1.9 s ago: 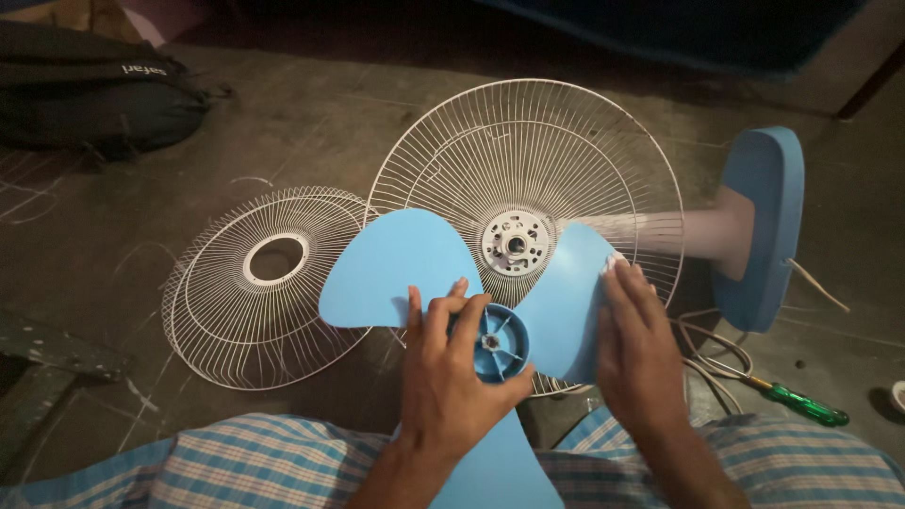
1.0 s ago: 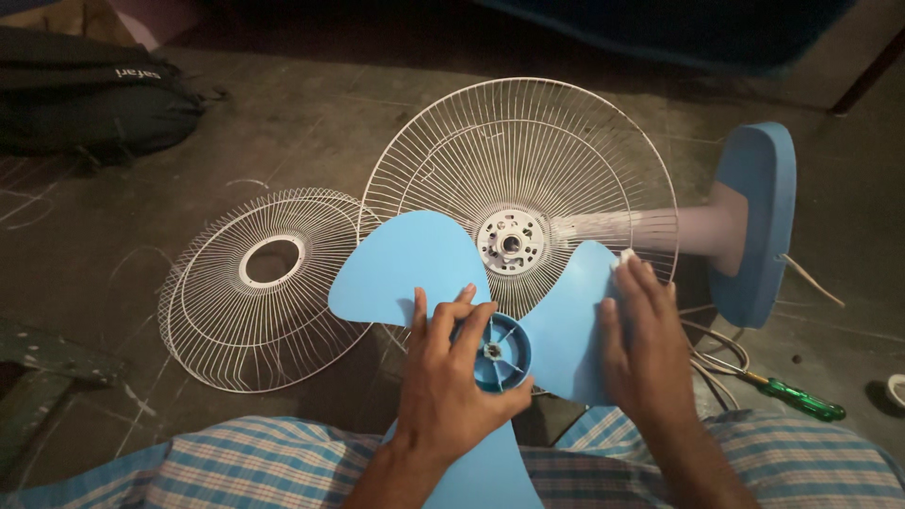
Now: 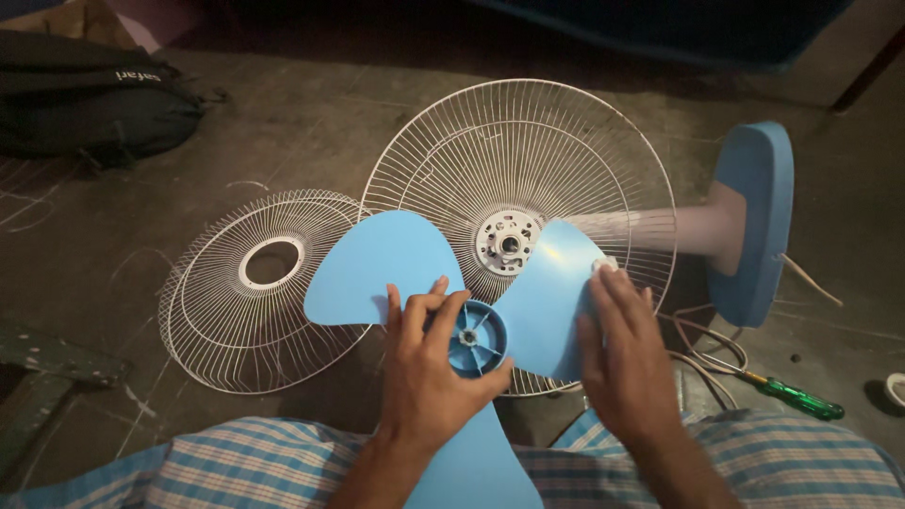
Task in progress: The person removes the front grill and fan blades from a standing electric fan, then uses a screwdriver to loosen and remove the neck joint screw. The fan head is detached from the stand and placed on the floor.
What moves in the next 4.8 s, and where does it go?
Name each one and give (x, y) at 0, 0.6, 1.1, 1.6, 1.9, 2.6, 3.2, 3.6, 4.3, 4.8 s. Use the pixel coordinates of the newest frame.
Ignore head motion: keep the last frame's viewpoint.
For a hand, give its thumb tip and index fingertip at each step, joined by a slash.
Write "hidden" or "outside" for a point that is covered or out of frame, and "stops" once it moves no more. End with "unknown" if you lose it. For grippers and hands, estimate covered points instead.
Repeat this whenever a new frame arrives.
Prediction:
blue three-blade fan propeller: (470, 336) (451, 327) (444, 324) (436, 324) (427, 318) (476, 294) (488, 336) (487, 338) (482, 333) (480, 331)
small white wiping cloth: (604, 266) (520, 297) (546, 293) (572, 283) (576, 341) hidden hidden (628, 291) (589, 267) (580, 274)
left hand: (503, 361)/(464, 295) (491, 347)/(444, 289) (490, 344)/(434, 288) (483, 335)/(423, 289) (477, 323)/(410, 289) (498, 344)/(430, 245) (500, 381)/(512, 292) (509, 381)/(498, 299) (506, 371)/(487, 292) (506, 370)/(485, 290)
right hand: (583, 319)/(595, 276) (536, 359)/(515, 317) (552, 353)/(536, 309) (582, 325)/(563, 295) (609, 343)/(584, 330) (626, 332)/(606, 344) (631, 324)/(612, 333) (652, 308)/(638, 289) (585, 323)/(573, 280) (573, 339)/(560, 289)

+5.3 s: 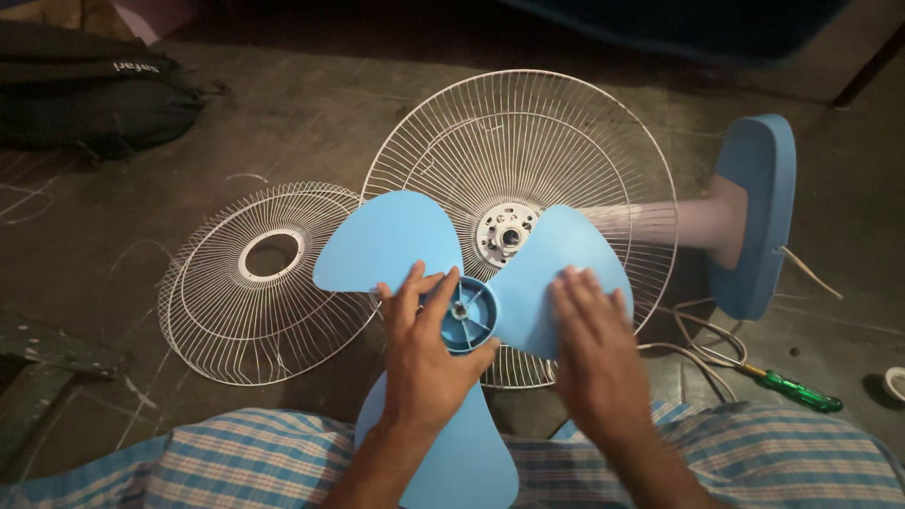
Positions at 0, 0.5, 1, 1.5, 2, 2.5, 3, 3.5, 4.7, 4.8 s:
blue three-blade fan propeller: (460, 311) (461, 311) (436, 302) (439, 307) (409, 304) (482, 333) (488, 326) (485, 323) (451, 302) (453, 302)
small white wiping cloth: (570, 273) (527, 291) (579, 272) (557, 287) (578, 280) (599, 273) (620, 266) hidden hidden (616, 265)
left hand: (493, 344)/(453, 272) (497, 339)/(452, 273) (477, 323)/(422, 266) (481, 328)/(425, 272) (459, 308)/(383, 277) (504, 371)/(467, 317) (507, 341)/(471, 344) (506, 335)/(462, 329) (469, 308)/(448, 318) (470, 309)/(446, 325)
right hand: (567, 329)/(560, 282) (542, 357)/(518, 301) (570, 319)/(561, 281) (566, 334)/(542, 303) (502, 393)/(502, 377) (606, 337)/(595, 337) (621, 301)/(608, 273) (522, 348)/(525, 292) (543, 331)/(562, 278) (560, 322)/(602, 273)

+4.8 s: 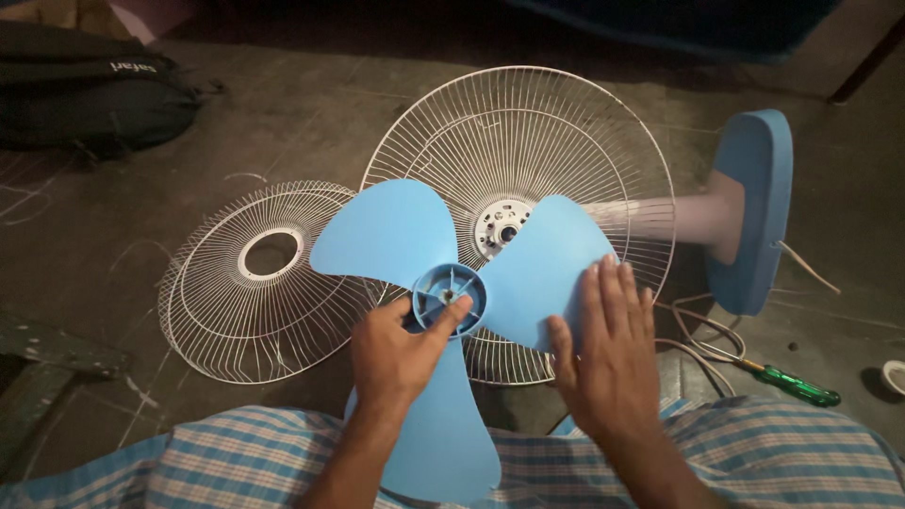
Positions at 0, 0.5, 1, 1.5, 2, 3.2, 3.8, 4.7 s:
blue three-blade fan propeller: (448, 298) (437, 296) (326, 256) (178, 243) (220, 272) stops
small white wiping cloth: (611, 260) hidden hidden hidden hidden hidden hidden (860, 404)
left hand: (466, 306)/(442, 321) (455, 298)/(437, 324) (344, 263)/(333, 286) (194, 228)/(158, 242) (246, 265)/(185, 271) (317, 234)/(252, 222) (358, 243)/(297, 207) (499, 321)/(472, 259)
right hand: (555, 317)/(596, 268) (539, 370)/(491, 321) (649, 302)/(650, 257) (702, 313)/(700, 261) (702, 321)/(695, 271) (828, 314)/(847, 300) (797, 385)/(828, 373) (599, 268)/(641, 207)

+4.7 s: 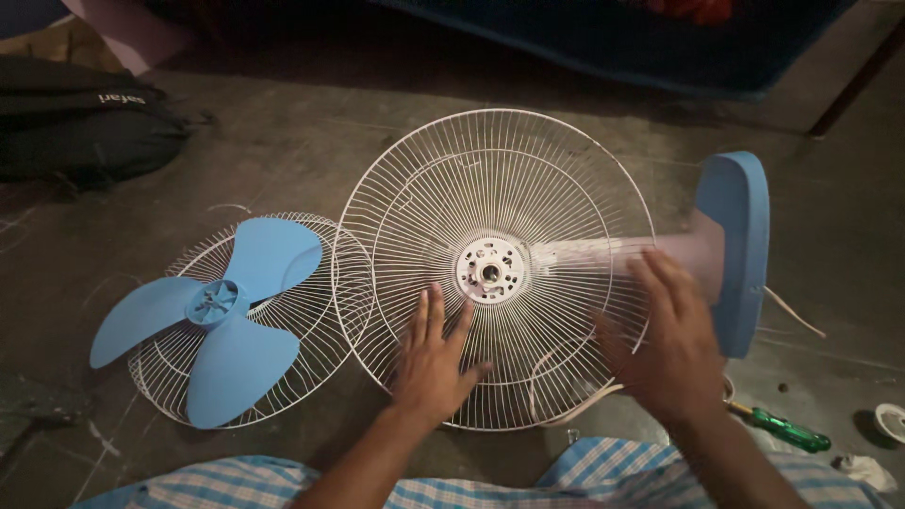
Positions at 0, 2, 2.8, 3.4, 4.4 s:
left hand: (494, 363)/(467, 298) (469, 325)/(435, 262) (474, 274)/(479, 245) (462, 268)/(474, 250) (470, 348)/(458, 282)

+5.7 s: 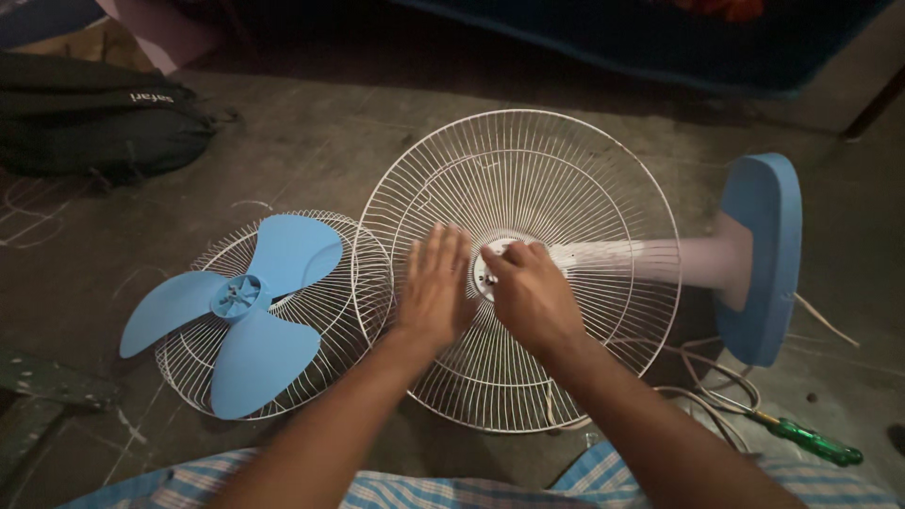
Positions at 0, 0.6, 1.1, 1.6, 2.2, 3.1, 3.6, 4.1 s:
left hand: (464, 306)/(462, 227) (468, 328)/(436, 252) (526, 274)/(501, 218) (501, 276)/(508, 241) (502, 287)/(497, 258) (452, 344)/(445, 319) (446, 345)/(430, 319) (414, 327)/(378, 299)
right hand: (501, 281)/(488, 254) (535, 313)/(511, 298) (551, 264)/(528, 239) (520, 289)/(517, 261) (520, 283)/(507, 255) (513, 323)/(495, 307) (747, 362)/(749, 357) (849, 433)/(853, 403)

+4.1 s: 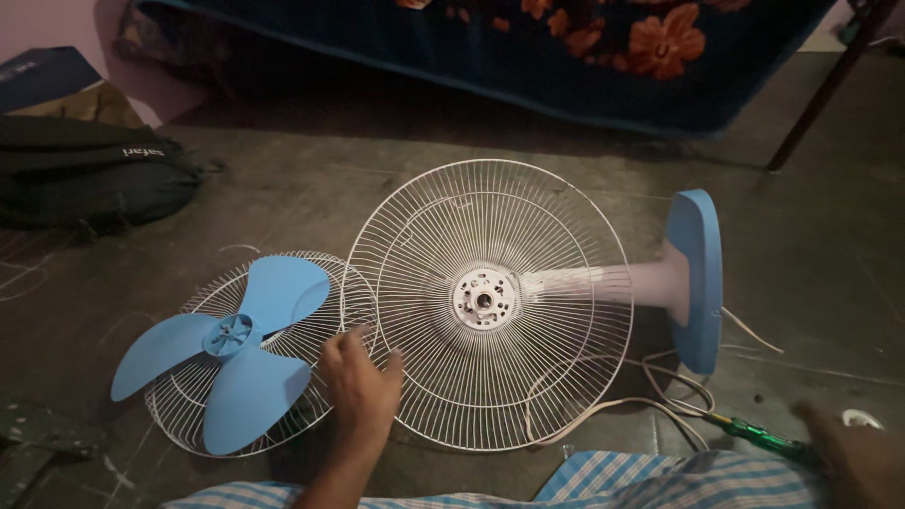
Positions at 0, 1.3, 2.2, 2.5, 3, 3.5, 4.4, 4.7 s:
fan body with blue base and rear grill: (485, 298) (483, 299) (483, 300) (483, 300) (479, 302) (492, 287) (506, 272) (498, 301)
left hand: (397, 354)/(362, 328) (368, 369)/(363, 364) (393, 355)/(366, 357) (394, 352)/(361, 356) (390, 356)/(366, 359) (388, 362)/(389, 362) (354, 303)/(390, 307) (378, 329)/(391, 333)
right hand: (798, 436)/(799, 409) (563, 167)/(555, 181) (591, 221)/(589, 225) (595, 254)/(598, 262) (600, 270)/(612, 275) (602, 229)/(620, 233) (632, 266)/(670, 267) (592, 309)/(640, 291)

